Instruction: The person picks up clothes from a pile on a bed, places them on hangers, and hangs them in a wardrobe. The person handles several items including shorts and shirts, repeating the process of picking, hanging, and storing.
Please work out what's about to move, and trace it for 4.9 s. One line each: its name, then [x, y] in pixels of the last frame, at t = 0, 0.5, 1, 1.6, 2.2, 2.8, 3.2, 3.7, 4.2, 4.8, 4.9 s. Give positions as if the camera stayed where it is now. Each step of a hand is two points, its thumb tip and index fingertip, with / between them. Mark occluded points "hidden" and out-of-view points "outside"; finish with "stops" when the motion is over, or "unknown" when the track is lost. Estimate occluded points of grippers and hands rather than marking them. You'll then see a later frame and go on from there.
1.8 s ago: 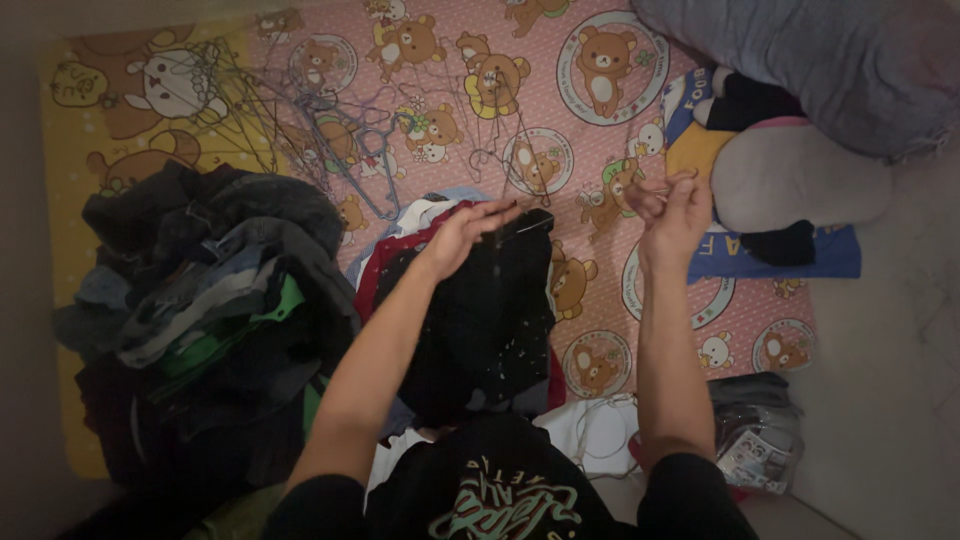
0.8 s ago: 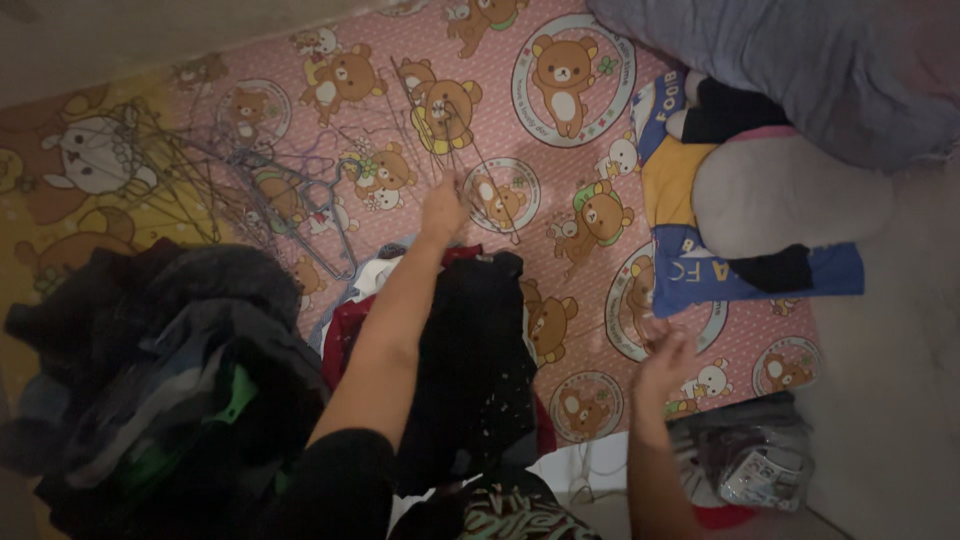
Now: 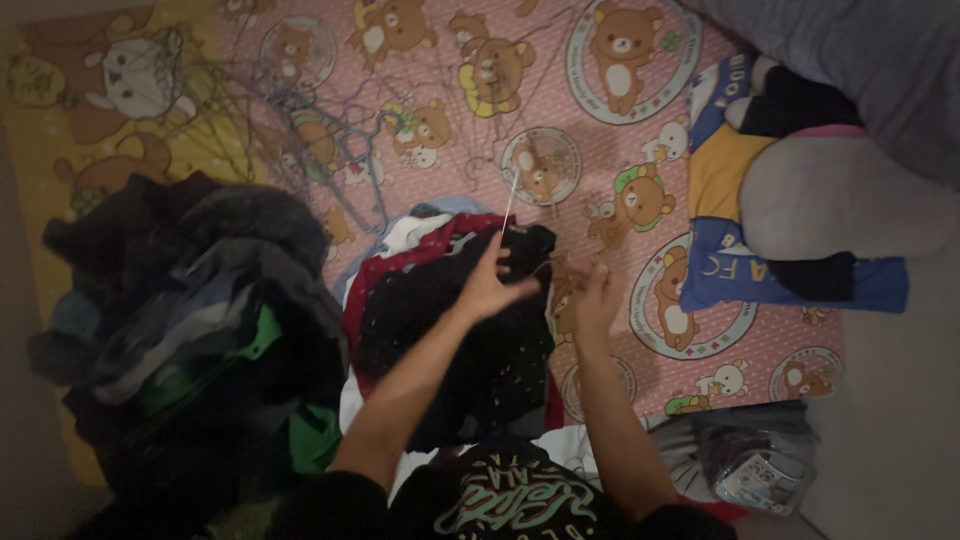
black garment: [442, 322] [442, 322] [442, 322] [474, 310] outside outside outside outside outside outside outside
silver wire hanger: [510, 218] [516, 269] [550, 230] [533, 221] [533, 326] [588, 517] [534, 529] [561, 447] [489, 432] [576, 365] [552, 385]
left hand: [527, 278]/[494, 236] [540, 304]/[515, 276] [506, 322]/[495, 312] [457, 356]/[434, 340] [452, 342]/[435, 307] [259, 518]/[265, 482] outside outside outside/[389, 510] [343, 457]/[351, 442] [346, 456]/[364, 439]
right hand: [601, 267]/[588, 263] [519, 326]/[519, 297] [531, 247]/[556, 241] [531, 262]/[529, 247] [536, 375]/[525, 357] [575, 528]/[573, 518] outside/[528, 539] [556, 445]/[572, 451] [434, 504]/[449, 470] [545, 395]/[538, 369] [529, 425]/[514, 388]

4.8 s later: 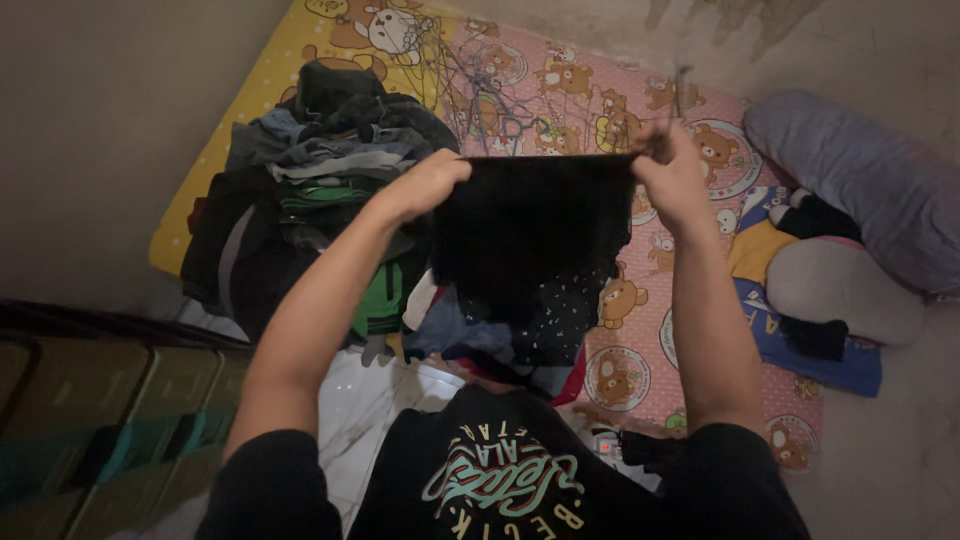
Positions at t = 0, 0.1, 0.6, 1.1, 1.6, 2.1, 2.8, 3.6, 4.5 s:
black garment: [533, 225] [536, 220] [453, 224] [470, 240] [472, 238] [469, 235] [491, 214] [496, 212] [512, 200]
silver wire hanger: [672, 127] [652, 135] [614, 215] [527, 215] [514, 200] [526, 204] [496, 163] [516, 164] [508, 130]
left hand: [465, 171]/[464, 179] [474, 163]/[484, 168] [440, 128]/[447, 122] [479, 165]/[473, 160] [515, 163]/[490, 148] [497, 142]/[471, 129] [454, 127]/[431, 118] [484, 147]/[473, 135] [429, 157]/[426, 130]
right hand: [635, 161]/[641, 134] [619, 175]/[618, 147] [680, 222]/[629, 248] [590, 229]/[574, 245] [535, 199]/[487, 231] [487, 216]/[489, 213] [573, 198]/[570, 188] [559, 200]/[562, 185] [593, 143]/[601, 148]

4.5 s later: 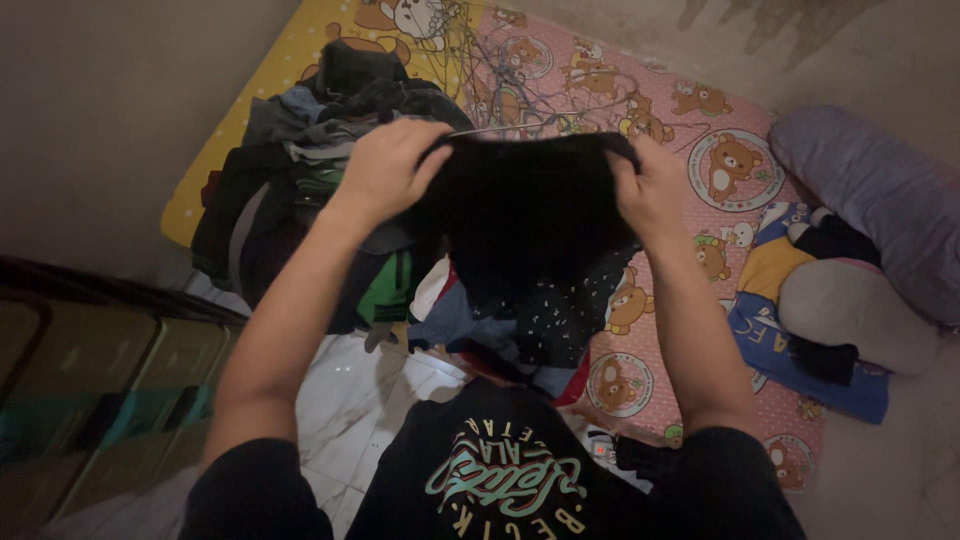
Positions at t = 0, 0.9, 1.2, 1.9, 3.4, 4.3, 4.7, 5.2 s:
black garment: [525, 202] [503, 210] [482, 214] [381, 240] outside outside outside outside
silver wire hanger: [525, 132] [508, 125] [497, 135] [350, 104] outside outside outside outside
left hand: [444, 154]/[443, 127] [439, 139]/[443, 126] [416, 141]/[419, 129] [240, 232]/[237, 202] outside outside outside outside
right hand: [611, 149]/[619, 155] [618, 155]/[616, 145] [607, 166]/[602, 127] [493, 89]/[479, 79] outside outside outside outside

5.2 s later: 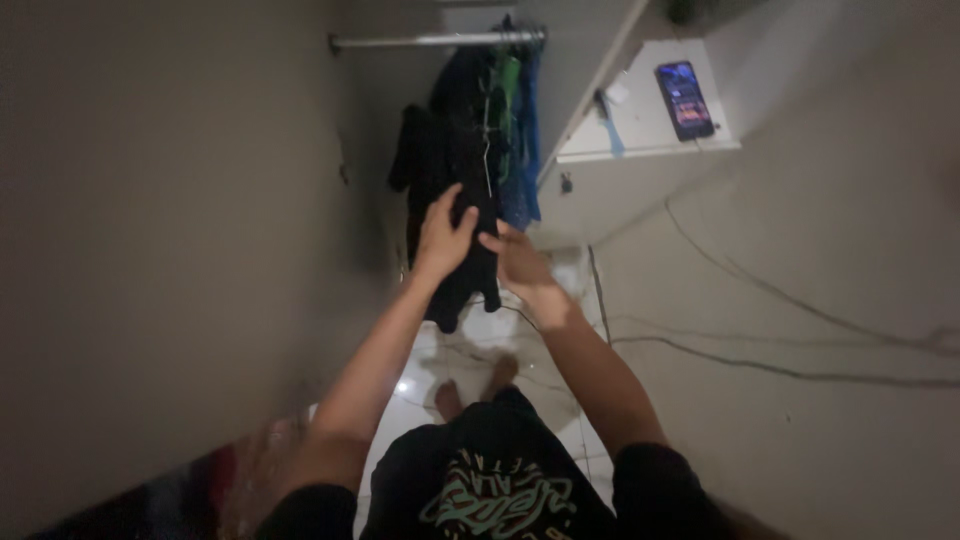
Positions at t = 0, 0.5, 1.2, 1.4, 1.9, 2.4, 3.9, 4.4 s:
black garment: [447, 202] [478, 80] [502, 45] [501, 39] [503, 43] [493, 50] [515, 223] [515, 223]
silver wire hanger: [487, 158] [499, 42] [518, 8] [520, 1] [536, 7] [520, 12] hidden hidden
left hand: [473, 210]/[457, 182] [509, 96]/[488, 69] [515, 65]/[509, 19] [520, 70]/[509, 18] [531, 77]/[528, 22] [517, 55]/[502, 38] outside [353, 537]/[330, 515]
right hand: [483, 236]/[475, 216] [500, 107]/[489, 109] [499, 83]/[498, 78] [501, 95]/[504, 82] [506, 83]/[513, 72] [517, 65]/[509, 65] outside/[413, 533] [358, 512]/[332, 498]

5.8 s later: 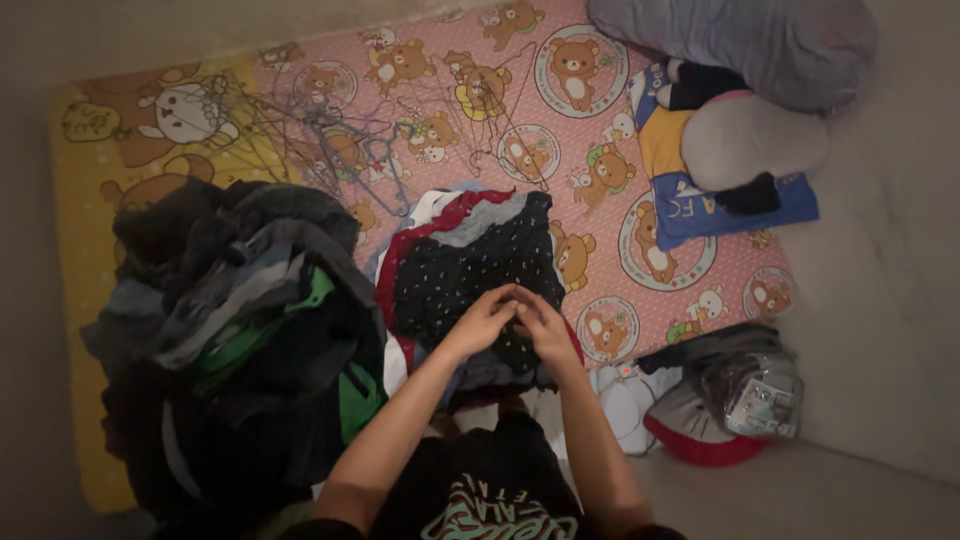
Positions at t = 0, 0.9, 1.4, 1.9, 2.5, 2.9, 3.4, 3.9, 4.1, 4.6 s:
black speckled shorts with gray waistband: [477, 270] [477, 270] [477, 270] [477, 270] [477, 270] [477, 270] [477, 270] [477, 270] [477, 270] [487, 304]
thin dark wire hanger: [498, 93] [498, 93] [477, 82] [483, 123] [459, 251] [450, 276] [447, 291] [541, 235] [541, 207] [530, 211]
left hand: [511, 305]/[514, 289] [481, 227]/[479, 223] [462, 265]/[460, 263] [467, 221]/[452, 215] [398, 175]/[373, 178] [408, 199]/[374, 202] [398, 214]/[373, 209] [466, 254]/[456, 246] [465, 249]/[455, 234] [450, 255]/[449, 246]
right hand: [522, 308]/[518, 290] [472, 162]/[474, 166] [470, 119]/[479, 125] [491, 152]/[488, 159] [522, 288]/[512, 299] [500, 326]/[497, 334] [488, 335]/[487, 350] [553, 272]/[554, 277] [560, 258]/[562, 262] [553, 255]/[554, 261]

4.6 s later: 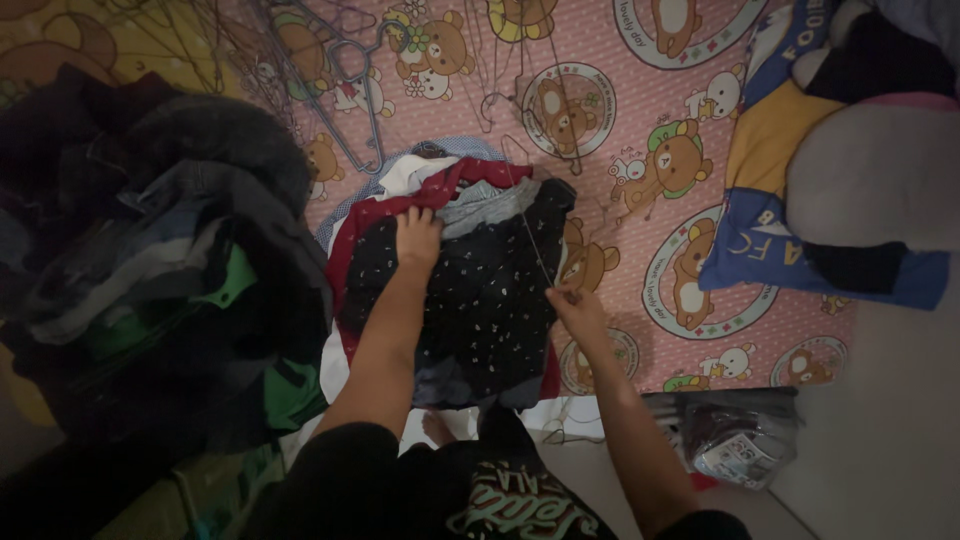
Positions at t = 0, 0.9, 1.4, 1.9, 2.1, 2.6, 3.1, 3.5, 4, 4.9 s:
black speckled shorts with gray waistband: [473, 278] [458, 343] outside outside outside outside [355, 533] outside outside outside
thin dark wire hanger: [540, 233] [506, 289] [555, 380] [495, 439] [467, 513] outside outside [320, 485] [372, 496] [338, 473]
left hand: [437, 233]/[440, 220] [402, 301]/[404, 280] [292, 528]/[287, 489] outside outside outside outside outside outside/[256, 527] outside/[141, 507]
right hand: [550, 290]/[550, 293] [590, 310]/[554, 337] [664, 385]/[625, 397] [618, 440]/[594, 436] [542, 490]/[538, 478] [532, 467]/[460, 482] [413, 369]/[411, 372] [455, 388]/[446, 378] [513, 381]/[527, 383] [573, 368]/[590, 368]

